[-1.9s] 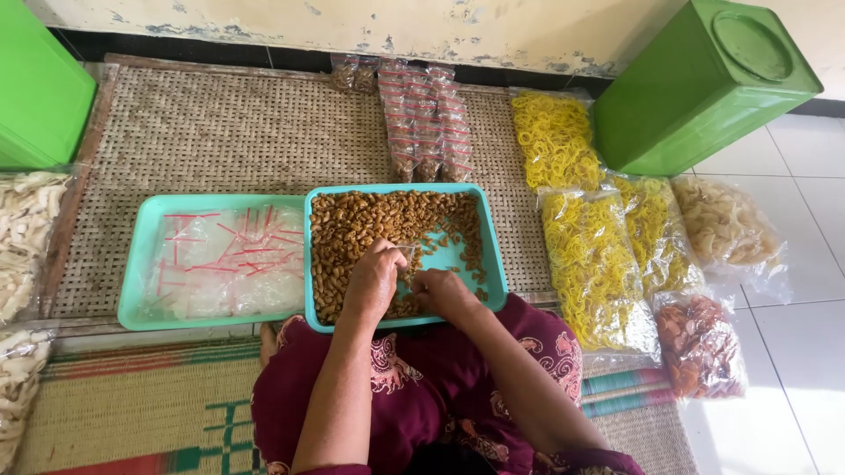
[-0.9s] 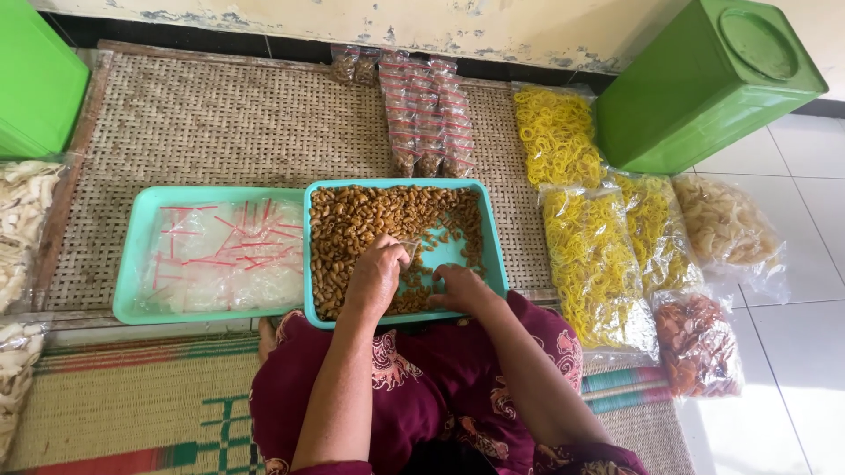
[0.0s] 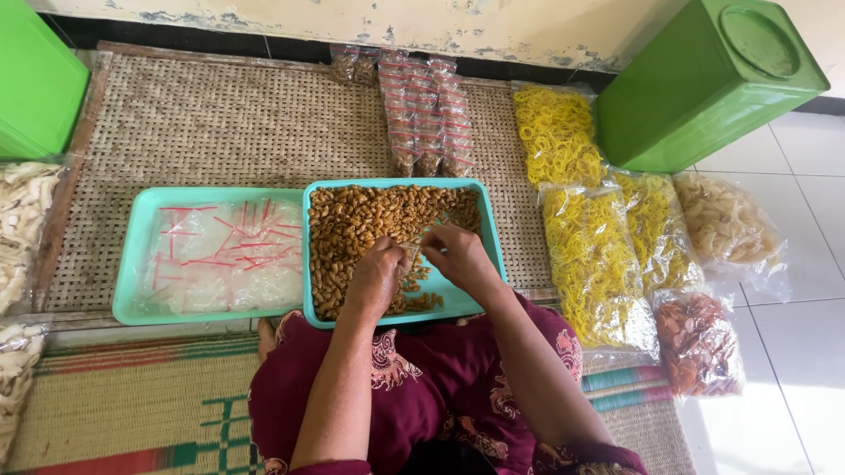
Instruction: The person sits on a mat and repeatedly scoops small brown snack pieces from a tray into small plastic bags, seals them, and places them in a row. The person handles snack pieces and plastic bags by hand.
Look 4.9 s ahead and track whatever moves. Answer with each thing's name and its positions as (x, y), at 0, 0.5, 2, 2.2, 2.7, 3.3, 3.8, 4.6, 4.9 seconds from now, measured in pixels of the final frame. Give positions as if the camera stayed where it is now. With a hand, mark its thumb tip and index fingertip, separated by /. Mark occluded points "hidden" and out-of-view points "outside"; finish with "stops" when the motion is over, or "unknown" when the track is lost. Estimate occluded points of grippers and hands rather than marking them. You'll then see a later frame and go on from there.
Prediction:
right hand: (423, 251)/(423, 248) (417, 275)/(422, 238) (434, 296)/(437, 279) (409, 308)/(418, 284) (425, 279)/(424, 272) (421, 262)/(419, 259) (390, 311)/(393, 291) (408, 302)/(407, 297) (414, 305)/(411, 297)

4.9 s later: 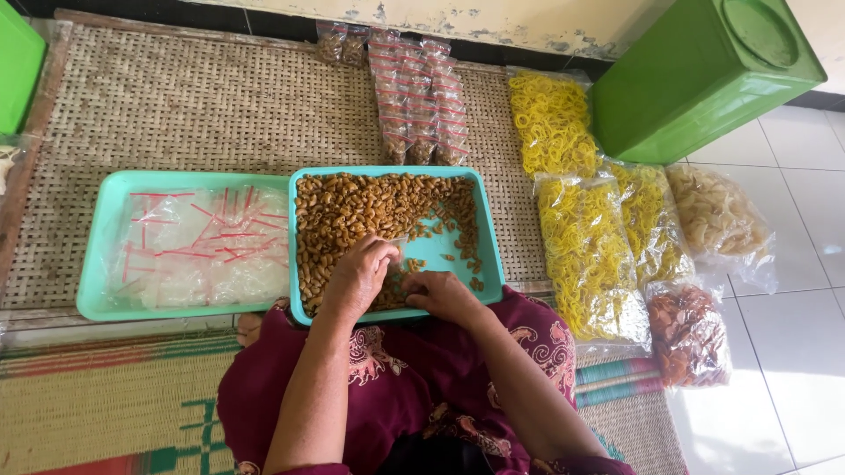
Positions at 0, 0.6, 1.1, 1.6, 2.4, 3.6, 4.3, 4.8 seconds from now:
small clear zip bag of brown snacks: (396, 252) (396, 251) (398, 250) (391, 221) (409, 239) stops
left hand: (387, 262)/(395, 260) (388, 261)/(393, 264) (394, 263)/(397, 265) (386, 236)/(391, 234) (399, 250)/(401, 252) (398, 256)/(401, 255) stops
right hand: (407, 300)/(404, 292) (413, 285)/(407, 276) (406, 243)/(400, 232) (377, 224)/(368, 193) (426, 253)/(422, 249) (430, 286)/(434, 241) (431, 245)/(430, 236) (443, 291)/(448, 245)

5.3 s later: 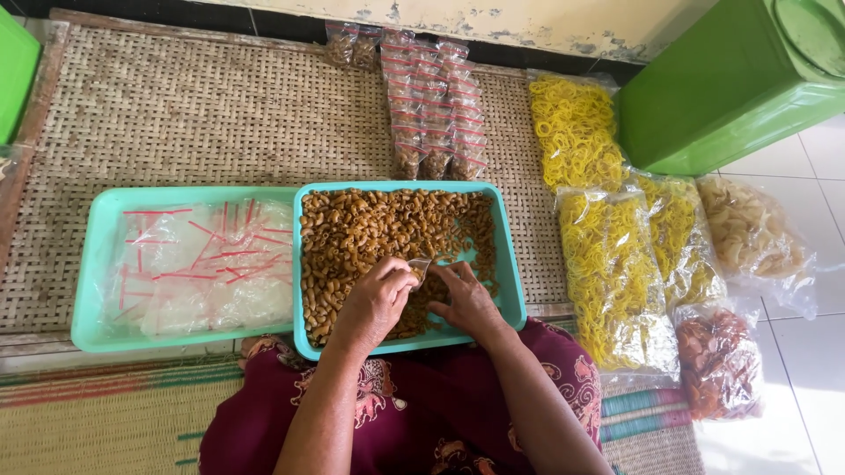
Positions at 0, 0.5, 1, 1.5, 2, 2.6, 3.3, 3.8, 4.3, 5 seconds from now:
right hand: (426, 312)/(428, 268) (434, 295)/(434, 287) (417, 276)/(408, 261) (439, 329)/(448, 274) (422, 305)/(428, 266) (441, 280)/(438, 274) (443, 313)/(451, 274) (427, 311)/(431, 269) (427, 296)/(426, 287) (416, 273)/(416, 264)

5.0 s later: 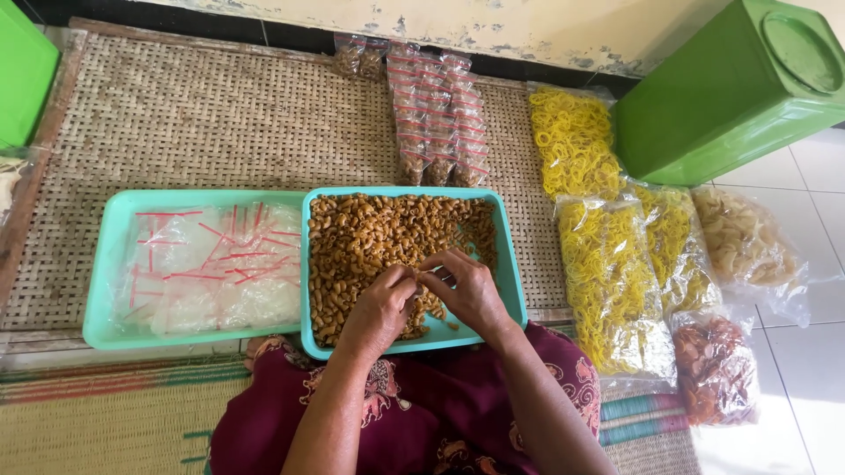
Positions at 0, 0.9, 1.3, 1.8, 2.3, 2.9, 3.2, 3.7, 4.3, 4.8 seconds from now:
right hand: (421, 275)/(421, 266) (415, 318)/(425, 275) (427, 307)/(429, 294) (421, 277)/(423, 267) (437, 330)/(445, 285) (439, 303)/(436, 296) (443, 290)/(441, 277) (436, 292)/(440, 270) (423, 331)/(435, 288) (433, 315)/(431, 306)

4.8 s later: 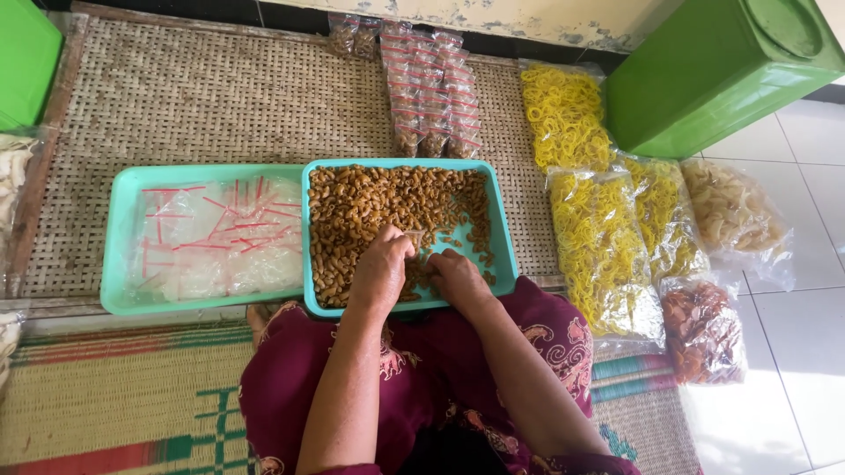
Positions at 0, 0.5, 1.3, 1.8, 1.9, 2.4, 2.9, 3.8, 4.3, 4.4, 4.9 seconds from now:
small clear zip bag of brown snacks: (412, 243) (411, 243) (409, 240) (409, 241) (409, 241) (410, 237) (419, 227) stops
left hand: (402, 257)/(407, 257) (403, 259)/(409, 257) (400, 251)/(407, 254) (398, 250)/(406, 256) (399, 249)/(407, 255) (401, 243)/(405, 245) (418, 236)/(418, 233) (421, 225)/(417, 222) (420, 223)/(417, 221) (419, 222)/(416, 221) (422, 229)/(418, 215)
right hand: (431, 281)/(429, 272) (418, 238)/(419, 230) (416, 279)/(419, 256) (416, 285)/(421, 252) (414, 286)/(417, 252) (426, 271)/(428, 262) (425, 214)/(422, 204) (422, 222)/(428, 215) (426, 229)/(423, 223) (426, 225)/(422, 221) (427, 219)/(425, 216)

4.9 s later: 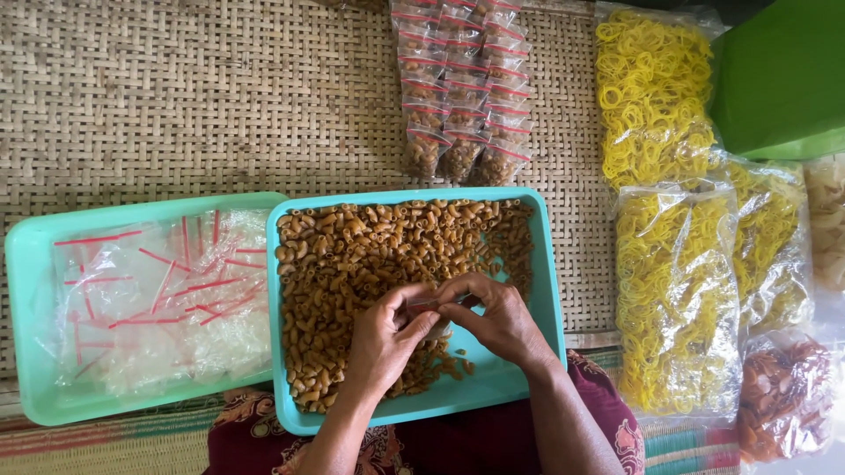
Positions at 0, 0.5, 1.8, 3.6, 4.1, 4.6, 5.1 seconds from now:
small clear zip bag of brown snacks: (433, 321) (428, 318) (428, 320) outside outside outside outside
left hand: (435, 317)/(431, 287) (423, 305)/(429, 303) (419, 300)/(429, 307) unknown
right hand: (442, 308)/(440, 301) (445, 306)/(437, 299) (437, 301)/(435, 305) outside outside (367, 1)/outside (512, 287)/(496, 278)

